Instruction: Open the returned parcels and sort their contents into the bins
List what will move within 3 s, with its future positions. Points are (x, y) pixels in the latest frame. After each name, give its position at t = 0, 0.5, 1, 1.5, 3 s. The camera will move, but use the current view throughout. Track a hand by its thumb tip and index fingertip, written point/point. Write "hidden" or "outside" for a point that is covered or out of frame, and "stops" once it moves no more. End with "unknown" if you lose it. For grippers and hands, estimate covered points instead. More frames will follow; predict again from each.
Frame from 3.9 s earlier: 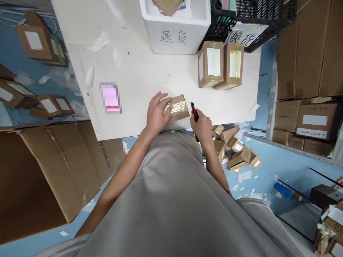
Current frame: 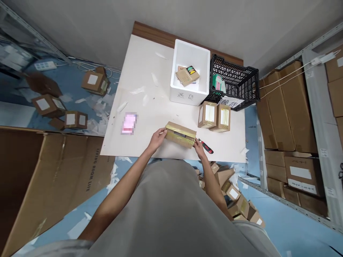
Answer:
small taped cardboard box: (180, 134) (172, 133) stops
left hand: (167, 130)/(167, 129) (161, 133)/(159, 136) (159, 146)/(159, 136) (172, 143)/(175, 145) (175, 139)/(175, 137)

